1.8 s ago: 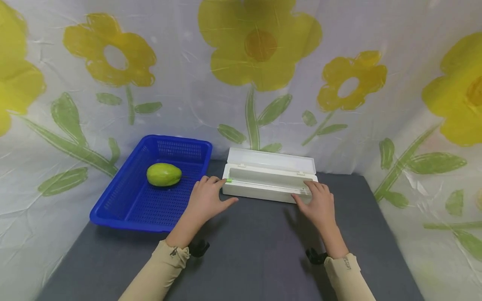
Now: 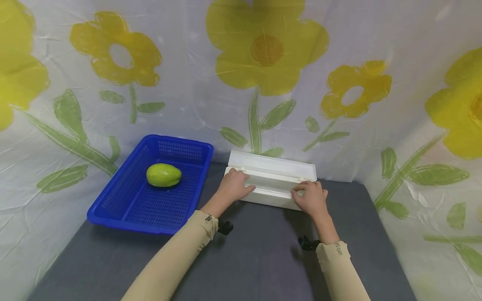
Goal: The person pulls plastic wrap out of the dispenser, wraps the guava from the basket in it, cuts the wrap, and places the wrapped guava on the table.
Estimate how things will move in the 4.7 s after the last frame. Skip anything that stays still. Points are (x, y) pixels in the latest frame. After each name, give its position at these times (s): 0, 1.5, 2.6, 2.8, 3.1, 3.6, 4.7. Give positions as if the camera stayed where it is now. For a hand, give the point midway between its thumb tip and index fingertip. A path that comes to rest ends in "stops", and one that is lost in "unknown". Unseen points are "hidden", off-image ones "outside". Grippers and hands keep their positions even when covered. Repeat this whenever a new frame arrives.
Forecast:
left hand: (248, 182) (243, 178) (232, 179) (233, 180) (234, 179) (236, 172) (237, 164)
right hand: (288, 190) (289, 188) (300, 191) (301, 190) (303, 190) (305, 188) (310, 181)

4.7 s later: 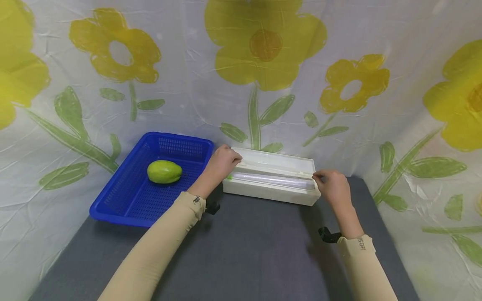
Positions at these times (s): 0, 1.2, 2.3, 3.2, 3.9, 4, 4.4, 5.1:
clear plastic wrap sheet: (273, 175) (275, 171) (276, 171) (277, 170) (278, 168) stops
left hand: (237, 160) (239, 154) (240, 152) (240, 150) (241, 146) (241, 146) (241, 144) (241, 141)
right hand: (309, 177) (313, 173) (316, 169) (319, 166) (322, 163) (322, 162) (323, 161) (325, 158)

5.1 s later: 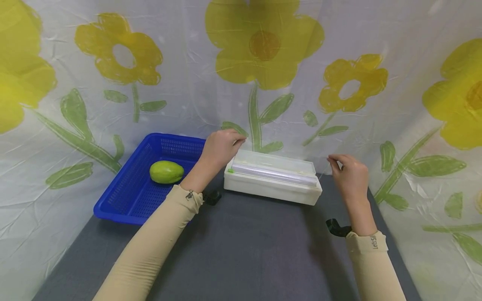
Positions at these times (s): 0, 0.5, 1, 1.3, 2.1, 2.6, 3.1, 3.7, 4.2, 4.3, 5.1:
clear plastic wrap sheet: (279, 165) (281, 164) (281, 162) (281, 161) (282, 160) (283, 159) (284, 157) (284, 157) (285, 155) stops
left hand: (241, 141) (242, 139) (242, 136) (242, 134) (243, 131) (244, 129) (243, 126) (243, 122) (243, 119) (243, 119) (244, 113)
right hand: (325, 157) (327, 156) (330, 153) (331, 151) (335, 147) (337, 144) (339, 142) (342, 137) (344, 133) (344, 132) (350, 127)

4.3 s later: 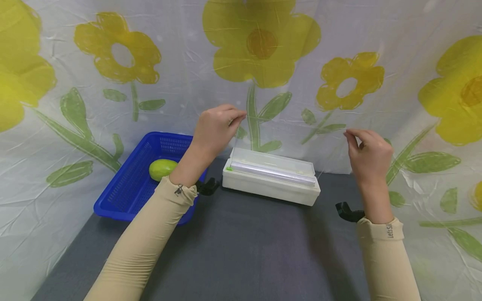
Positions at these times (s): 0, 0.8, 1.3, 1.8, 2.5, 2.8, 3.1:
clear plastic wrap sheet: (283, 152) (284, 149) (284, 147) (286, 145) (288, 141) stops
left hand: (241, 117) (242, 111) (241, 107) (242, 103) (242, 96) stops
right hand: (341, 130) (346, 125) (349, 122) (353, 118) (358, 112) (360, 108) (363, 108)

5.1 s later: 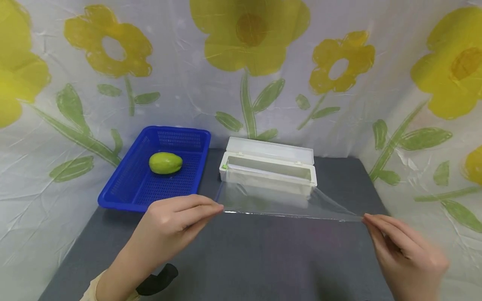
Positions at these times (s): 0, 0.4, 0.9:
clear plastic wrap sheet: (279, 196) (276, 210) (272, 224)
left hand: (215, 212) (215, 248) (214, 274)
right hand: (362, 218) (354, 244) (332, 274)

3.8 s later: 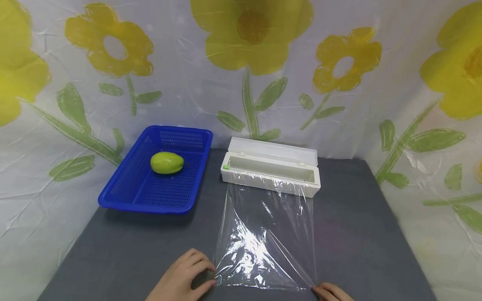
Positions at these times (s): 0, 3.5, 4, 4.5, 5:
left hand: (212, 277) (173, 177) (173, 173) (170, 168) (165, 163)

